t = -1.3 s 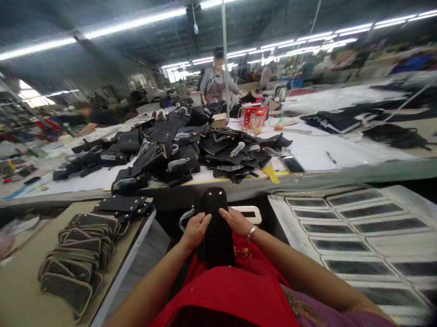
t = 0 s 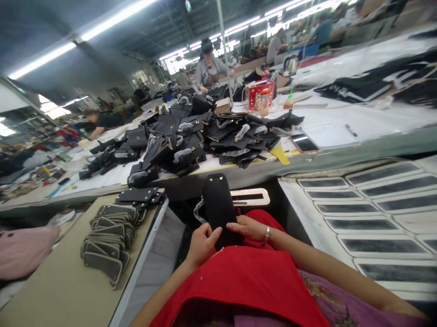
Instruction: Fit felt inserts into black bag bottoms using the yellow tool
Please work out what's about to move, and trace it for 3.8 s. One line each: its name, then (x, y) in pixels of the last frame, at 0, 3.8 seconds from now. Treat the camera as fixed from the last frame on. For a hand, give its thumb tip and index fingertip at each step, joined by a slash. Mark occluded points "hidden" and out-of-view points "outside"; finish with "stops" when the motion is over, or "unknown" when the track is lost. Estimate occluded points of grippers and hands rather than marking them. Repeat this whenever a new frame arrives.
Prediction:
black handbag with wrapped handle: (220, 209) (170, 109)
left hand: (219, 230)/(211, 240) (152, 121)/(154, 126)
right hand: (228, 227)/(231, 235) (252, 149)/(250, 147)

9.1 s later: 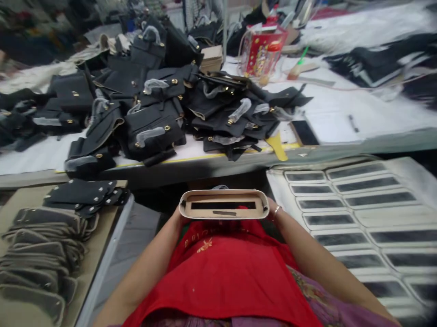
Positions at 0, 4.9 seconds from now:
right hand: (258, 193)/(251, 202) (414, 219)/(377, 218)

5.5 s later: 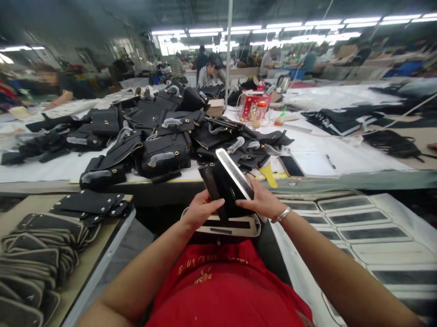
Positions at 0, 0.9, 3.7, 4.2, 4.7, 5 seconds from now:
black handbag with cream-edged base: (220, 229) (209, 234) (228, 232) (225, 238) (219, 236) (218, 236)
cream bottom panel with grey felt: (234, 174) (206, 218) (224, 223) (220, 229) stops
left hand: (224, 203)/(224, 198) (177, 215)/(173, 208) (190, 216)/(190, 210) (183, 224)/(180, 230) (186, 222)/(183, 229) (187, 223)/(182, 231)
right hand: (238, 205)/(248, 178) (224, 234)/(216, 215) unknown

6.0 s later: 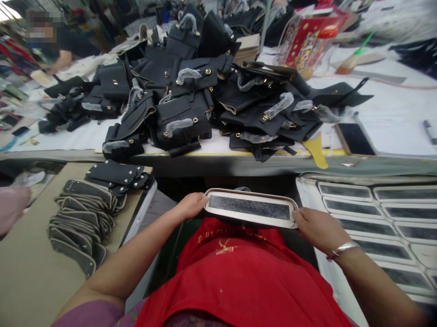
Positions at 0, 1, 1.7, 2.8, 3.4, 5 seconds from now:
black handbag with cream-edged base: (249, 216) (252, 214) (252, 213) (244, 206) (243, 205) (250, 201)
left hand: (207, 196)/(205, 206) (208, 202)/(203, 206) (212, 198)/(204, 205) (272, 238)/(282, 220) (275, 239)/(281, 220) (217, 197)/(211, 201)
right hand: (293, 211)/(299, 226) (294, 215)/(298, 225) (292, 216)/(296, 223) (293, 213)/(297, 223) (296, 211)/(297, 218) (281, 208)/(297, 219)

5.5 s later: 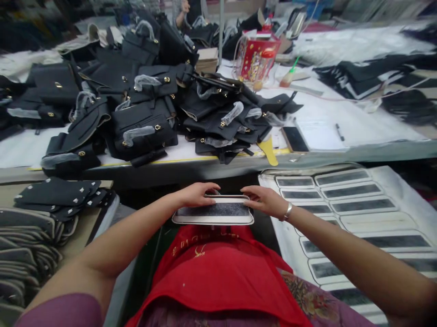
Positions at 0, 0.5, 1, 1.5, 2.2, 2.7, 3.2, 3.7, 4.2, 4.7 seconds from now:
black handbag with cream-edged base: (213, 216) (218, 217) (218, 215) (215, 212) (211, 213) (214, 215) (210, 216) (211, 208) (212, 205) (210, 200)
left hand: (213, 203)/(220, 189) (223, 203)/(228, 204) (219, 206)/(225, 205) (209, 206)/(216, 204) (180, 206)/(188, 202) (186, 207)/(192, 204) (221, 233)/(222, 228) (222, 224)/(221, 224) (221, 222)/(219, 225) (218, 216)/(216, 219)
right hand: (246, 203)/(242, 193) (243, 201)/(239, 202) (238, 199)/(240, 203) (225, 201)/(229, 199) (190, 201)/(193, 198) (229, 201)/(232, 199) (241, 230)/(239, 228) (240, 221)/(241, 218) (237, 225)/(238, 243) (233, 216)/(227, 224)

